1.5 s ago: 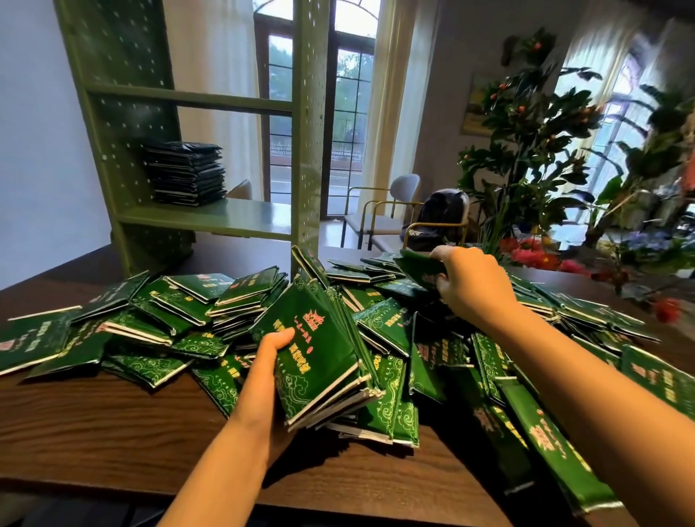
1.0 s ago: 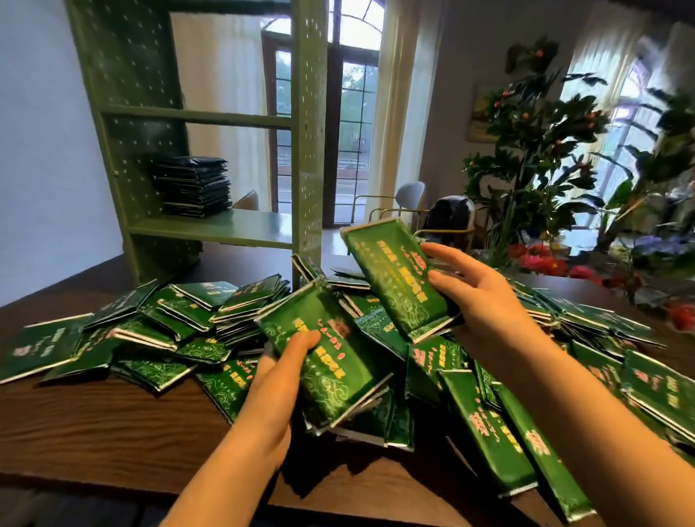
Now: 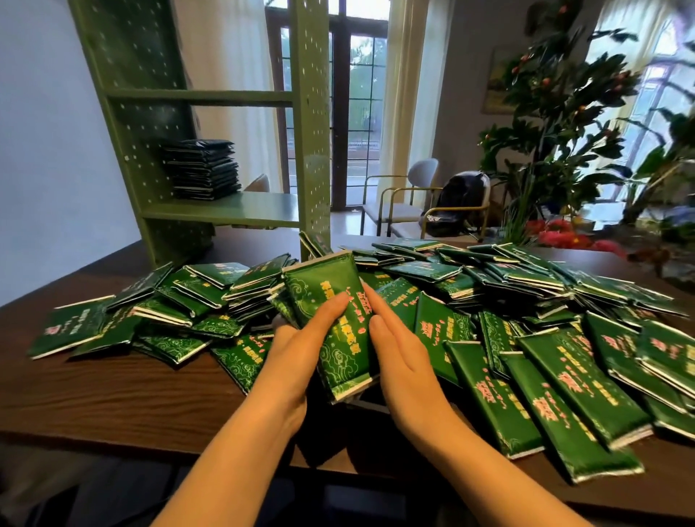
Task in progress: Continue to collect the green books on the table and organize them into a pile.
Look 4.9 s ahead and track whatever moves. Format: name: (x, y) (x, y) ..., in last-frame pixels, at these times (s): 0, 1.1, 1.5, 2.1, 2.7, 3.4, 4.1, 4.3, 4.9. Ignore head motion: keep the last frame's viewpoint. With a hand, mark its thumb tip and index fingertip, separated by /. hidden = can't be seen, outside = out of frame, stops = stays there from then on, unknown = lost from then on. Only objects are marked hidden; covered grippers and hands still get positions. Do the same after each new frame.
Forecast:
first stack of green booklets: (331, 326) (326, 340) (327, 340) (331, 341) (339, 332) (344, 340) (343, 339) (342, 340) (336, 337)
green booklet: (443, 331) (441, 297) (414, 296) (386, 294) (343, 327) hidden hidden hidden hidden
green booklet: (494, 397) (494, 397) (494, 397) (494, 397) (494, 397) (456, 376) (452, 332) (444, 315) (396, 309)
left hand: (355, 303)/(360, 304) (335, 311)/(344, 322) (333, 310)/(354, 314) (353, 307)/(337, 312) (344, 300)/(351, 310) (342, 319)/(330, 329) (339, 322)/(327, 330) (341, 323)/(326, 331) (344, 306)/(325, 316)
right hand: (366, 317)/(356, 280) (439, 304)/(428, 273) (438, 297)/(444, 286) (409, 298)/(412, 261) (358, 329)/(360, 285) (421, 381)/(460, 355) (455, 309)/(463, 328) (470, 293)/(468, 276) (404, 292)/(411, 251)

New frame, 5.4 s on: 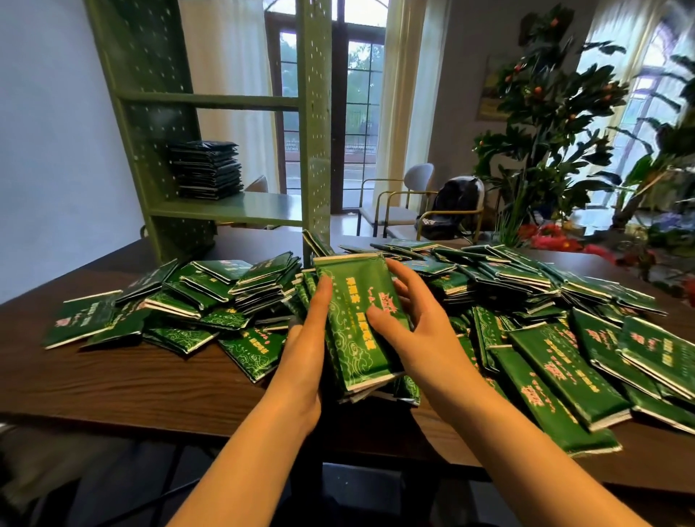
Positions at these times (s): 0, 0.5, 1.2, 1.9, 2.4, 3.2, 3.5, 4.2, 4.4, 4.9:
first stack of green booklets: (353, 326) (318, 330) (191, 326) (136, 333) (122, 323) (111, 334) (125, 333) (79, 326) (79, 289) (155, 208)
green booklet: (362, 318) (312, 331) hidden hidden hidden hidden hidden hidden hidden hidden
left hand: (343, 281)/(351, 298) (330, 322)/(320, 292) (176, 350)/(164, 304) (129, 344)/(61, 274) (110, 339)/(48, 275) (103, 369)/(66, 313) (94, 356)/(54, 301) (38, 322)/(78, 304) (39, 268)/(92, 259) (133, 171)/(159, 188)
right hand: (363, 303)/(378, 255) (318, 324)/(343, 259) (205, 264)/(174, 264) (158, 268)/(107, 279) (132, 254)/(94, 272) (93, 255)/(83, 272) (117, 255)/(101, 267) (39, 301)/(75, 262) (38, 273)/(68, 229) (118, 186)/(141, 189)

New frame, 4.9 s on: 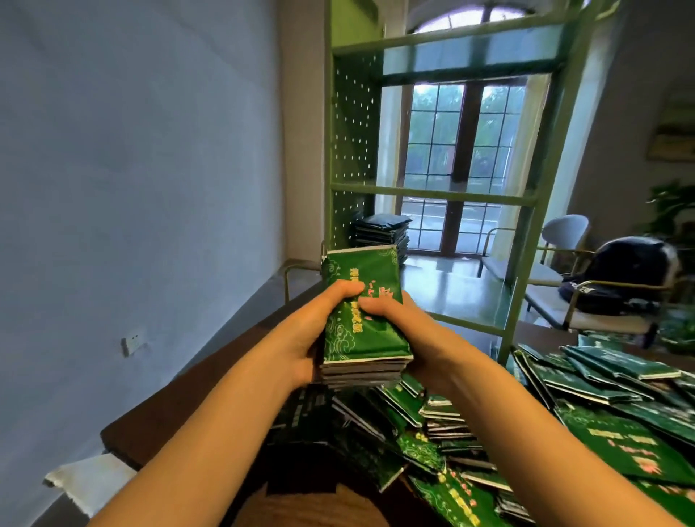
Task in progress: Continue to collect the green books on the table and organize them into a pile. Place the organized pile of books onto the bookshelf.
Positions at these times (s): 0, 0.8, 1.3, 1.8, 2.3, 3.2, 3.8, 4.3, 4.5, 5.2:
first stack of green booklets: (365, 313) (427, 250) stops
left hand: (372, 292)/(391, 310) (386, 234)/(387, 255) (379, 251)/(384, 271) (387, 252)/(388, 267) (389, 249)/(394, 258) (587, 388)/(598, 400) outside outside outside outside
right hand: (353, 304)/(352, 290) (418, 225)/(412, 246) (415, 228)/(413, 243) (421, 218)/(428, 239) (439, 222)/(442, 243) (644, 395)/(616, 389) outside outside outside outside

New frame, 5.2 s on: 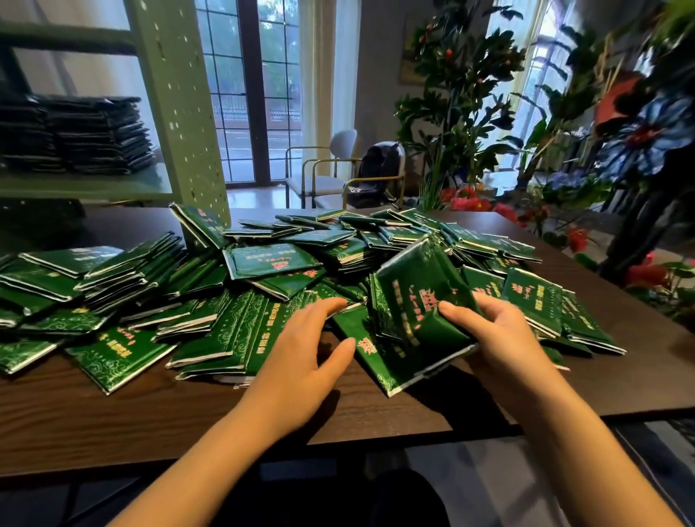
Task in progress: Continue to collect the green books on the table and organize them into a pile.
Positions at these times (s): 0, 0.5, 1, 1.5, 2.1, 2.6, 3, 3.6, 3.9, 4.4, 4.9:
second stack of green booklets: (424, 308) (357, 307) (366, 329) (369, 333) (360, 328) (336, 332) (344, 336) (343, 319) (347, 327) (341, 321) (344, 335)
small bunch of green booklets: (532, 299) (532, 299) (532, 299) (511, 300) (437, 282) (347, 323) (347, 335) hidden hidden hidden hidden
green booklet: hidden hidden hidden hidden hidden (448, 298) (448, 298) (448, 298) (448, 298) (444, 312) (438, 305)
left hand: (360, 339)/(352, 296) (345, 302)/(357, 295) (349, 330)/(362, 328) (351, 323)/(327, 305) (352, 331)/(356, 318) (339, 310)/(339, 300) (349, 306)/(354, 301) (361, 323)/(337, 296) (371, 332)/(340, 295) (353, 316)/(321, 285) (350, 307)/(318, 295)
right hand: (433, 308)/(425, 302) (394, 305)/(375, 298) (456, 329)/(485, 272) (478, 315)/(471, 288) (486, 278)/(468, 271) (381, 312)/(375, 305) (369, 328)/(373, 312) (418, 302)/(417, 291) (451, 293)/(454, 276) (436, 304)/(445, 274) (439, 285)/(433, 268)

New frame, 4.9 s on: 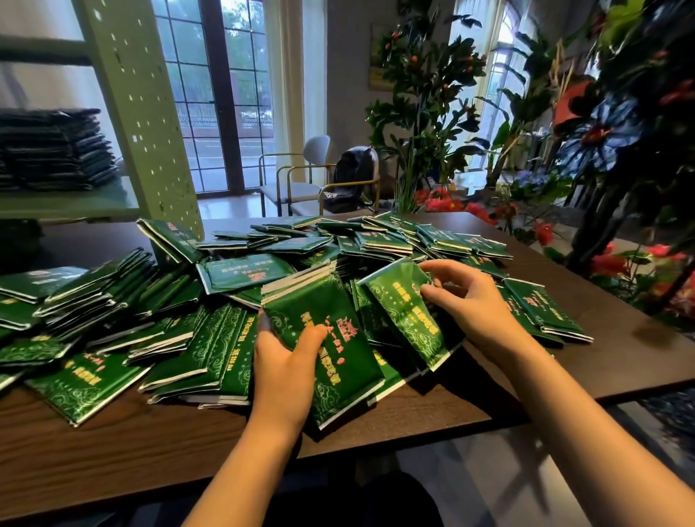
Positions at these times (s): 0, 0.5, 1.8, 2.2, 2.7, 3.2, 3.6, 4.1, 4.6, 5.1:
second stack of green booklets: (324, 346) (323, 360) (339, 357) (339, 359) (326, 374) (328, 360) (342, 361) stops
green booklet: (413, 312) (337, 346) hidden hidden hidden hidden hidden hidden hidden hidden
green booklet: (493, 328) (493, 328) (474, 319) (469, 299) (363, 341) (332, 360) hidden hidden hidden hidden
small bunch of green booklets: (541, 311) (541, 311) (541, 311) (541, 311) (541, 311) (541, 311) (541, 311) (511, 307) (504, 305) (483, 289)
left hand: (330, 315)/(298, 305) (272, 289)/(277, 296) (333, 307)/(284, 304) (336, 316)/(273, 302) (296, 294)/(280, 297) (335, 313)/(306, 306) (337, 314)/(291, 291) (341, 319)/(277, 293) (338, 318)/(285, 294) (341, 317)/(294, 295)
right hand: (417, 287)/(410, 270) (350, 312)/(345, 281) (467, 333)/(481, 320) (477, 298)/(476, 302) (384, 309)/(380, 293) (356, 333)/(352, 317) (408, 316)/(396, 306) (468, 326)/(500, 293) (505, 306)/(500, 294) (514, 290)/(505, 272)

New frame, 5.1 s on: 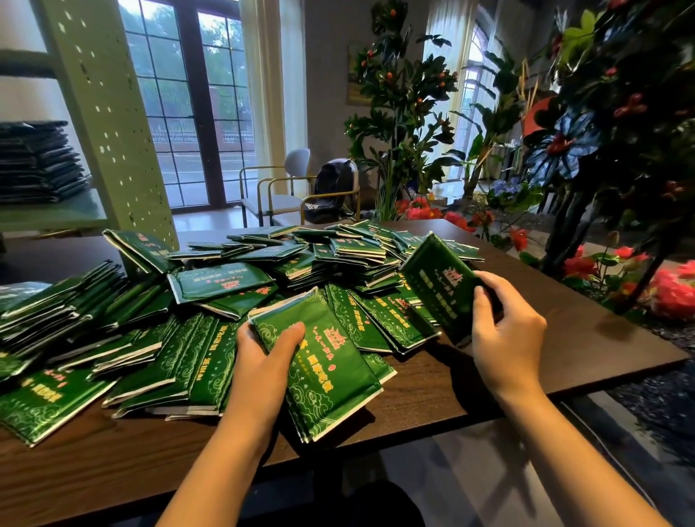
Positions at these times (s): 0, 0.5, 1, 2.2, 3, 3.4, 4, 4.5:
second stack of green booklets: (317, 364) (307, 373) (299, 354) (315, 355) (312, 352) (311, 351) (314, 352) (305, 371)
small bunch of green booklets: (447, 287) (343, 320) (295, 347) hidden hidden hidden hidden hidden
green booklet: (397, 321) (397, 321) (397, 321) (400, 303) (313, 348) hidden hidden hidden
green booklet: (356, 318) (356, 318) (356, 318) (356, 318) (358, 317) (358, 317) (363, 272) (315, 321)
left hand: (310, 319)/(267, 301) (282, 308)/(256, 304) (317, 313)/(281, 310) (298, 321)/(253, 313) (307, 319)/(275, 305) (294, 309)/(268, 310) (290, 318)/(256, 308) (263, 305)/(258, 303)
right hand: (480, 289)/(472, 271) (390, 315)/(380, 299) (344, 342)/(334, 326) (397, 302)/(405, 261) (325, 324)/(316, 286) (345, 355)/(347, 302) (389, 280)/(377, 287) (336, 361)/(315, 324)

